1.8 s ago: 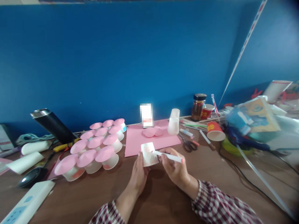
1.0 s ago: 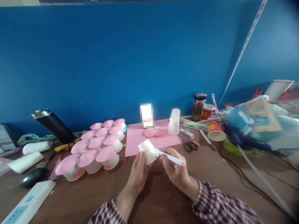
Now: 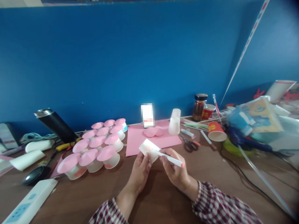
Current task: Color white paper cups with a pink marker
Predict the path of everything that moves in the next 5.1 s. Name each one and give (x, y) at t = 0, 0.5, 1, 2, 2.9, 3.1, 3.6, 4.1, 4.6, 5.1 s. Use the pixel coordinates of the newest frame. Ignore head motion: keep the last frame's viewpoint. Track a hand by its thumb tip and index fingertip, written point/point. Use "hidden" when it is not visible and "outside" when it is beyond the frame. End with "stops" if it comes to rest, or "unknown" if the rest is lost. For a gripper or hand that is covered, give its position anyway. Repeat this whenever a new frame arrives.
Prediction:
white marker with pink tip: (168, 158) (169, 158) (168, 157) (170, 156) (172, 156) (173, 152) (167, 153) stops
left hand: (148, 153)/(150, 145) (149, 153)/(151, 146) (150, 153)/(151, 146) (149, 153)/(150, 145) (149, 153)/(150, 145) (147, 152)/(149, 145) (142, 150)/(146, 145) (138, 148)/(144, 143) stops
right hand: (163, 157)/(161, 154) (163, 156)/(160, 153) (163, 156)/(161, 153) (164, 154)/(162, 153) (164, 156)/(162, 152) (168, 150)/(165, 144) (162, 153)/(159, 149) stops

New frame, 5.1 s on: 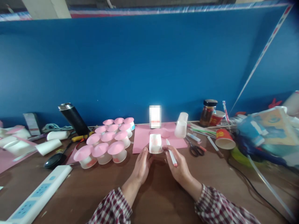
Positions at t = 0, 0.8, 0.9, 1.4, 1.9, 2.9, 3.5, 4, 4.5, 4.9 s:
white paper cup: (156, 144) (155, 146) (156, 146) (155, 147) (152, 143) (157, 148) (148, 163) (125, 148) (111, 168) (73, 178)
left hand: (147, 147)/(152, 143) (150, 149)/(153, 143) (150, 149)/(152, 144) (153, 151)/(152, 145) (147, 147)/(153, 143) (157, 153)/(159, 148) (149, 172)/(145, 158) (131, 159)/(122, 146) (114, 178)/(102, 166) (79, 182)/(67, 181)

